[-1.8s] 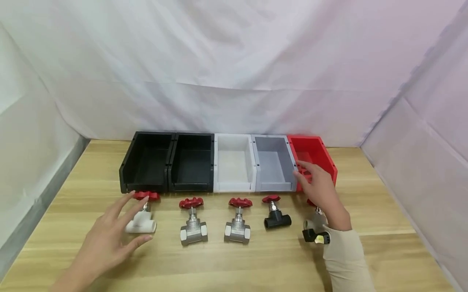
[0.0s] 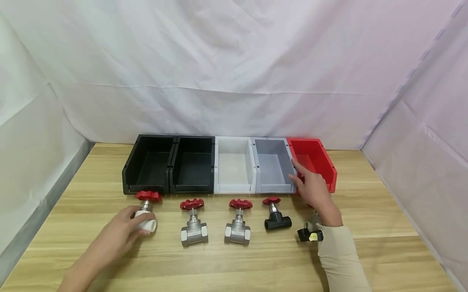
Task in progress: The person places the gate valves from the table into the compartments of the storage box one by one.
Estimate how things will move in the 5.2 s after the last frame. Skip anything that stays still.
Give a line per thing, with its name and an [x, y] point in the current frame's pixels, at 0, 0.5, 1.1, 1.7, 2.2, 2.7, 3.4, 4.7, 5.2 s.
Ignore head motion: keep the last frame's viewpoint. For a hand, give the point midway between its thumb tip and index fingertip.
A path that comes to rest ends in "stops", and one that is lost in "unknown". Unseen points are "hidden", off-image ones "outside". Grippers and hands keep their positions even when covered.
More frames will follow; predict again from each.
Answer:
white plastic gate valve with red handwheel: [145, 213] [146, 192] [150, 172] [155, 164] [158, 166] stops
left hand: [151, 227] [151, 206] [154, 183] [159, 173] [161, 174] [160, 175] [160, 175] [165, 200] [192, 227]

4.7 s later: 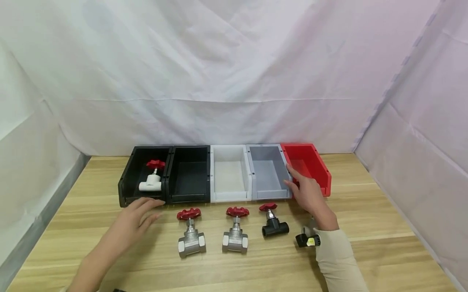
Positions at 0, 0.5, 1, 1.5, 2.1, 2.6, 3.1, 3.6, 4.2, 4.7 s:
steel gate valve with red handwheel: [191, 234] [191, 234] [191, 234] [191, 233] [192, 232] [192, 232] [192, 231] [193, 231] [194, 232] [189, 217]
left hand: [161, 210] [190, 236] [199, 247] [202, 246] [204, 245] [204, 244] [205, 244] [204, 243] [204, 244] [199, 230]

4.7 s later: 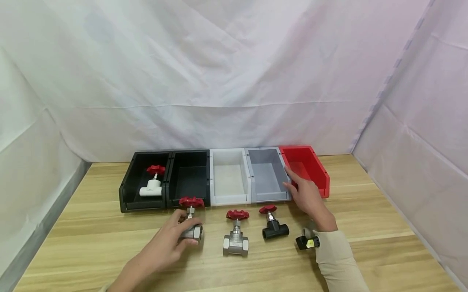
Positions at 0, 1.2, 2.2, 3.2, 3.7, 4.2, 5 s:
steel gate valve with red handwheel: [190, 221] [189, 184] [192, 179] stops
left hand: [200, 233] [198, 195] [202, 186] stops

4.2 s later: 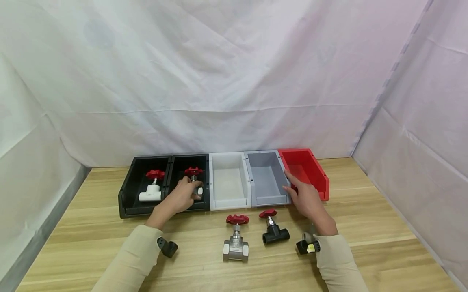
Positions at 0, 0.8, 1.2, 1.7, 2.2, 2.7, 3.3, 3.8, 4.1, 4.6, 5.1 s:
left hand: [198, 191] [200, 192] [200, 192] [199, 193] [199, 196] [206, 205] [225, 223] [235, 236] [238, 240] [245, 251] [246, 255]

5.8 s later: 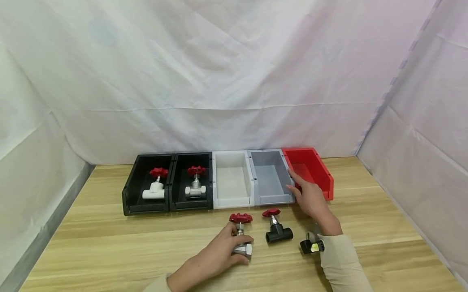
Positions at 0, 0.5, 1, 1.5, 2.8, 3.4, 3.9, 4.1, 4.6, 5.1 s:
steel gate valve with red handwheel: [240, 238] [240, 238] [241, 240] [242, 242] [240, 224] [238, 203] [239, 190] [240, 185] [237, 178] [235, 175]
left hand: [252, 254] [253, 253] [254, 254] [255, 256] [252, 237] [251, 215] [252, 201] [253, 196] [249, 187] [248, 183]

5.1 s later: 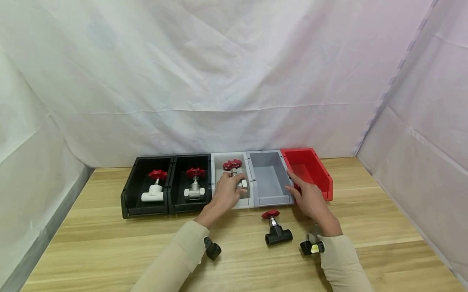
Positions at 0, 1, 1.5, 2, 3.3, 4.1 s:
left hand: [247, 185] [244, 189] [243, 189] [243, 189] [240, 187] [226, 192]

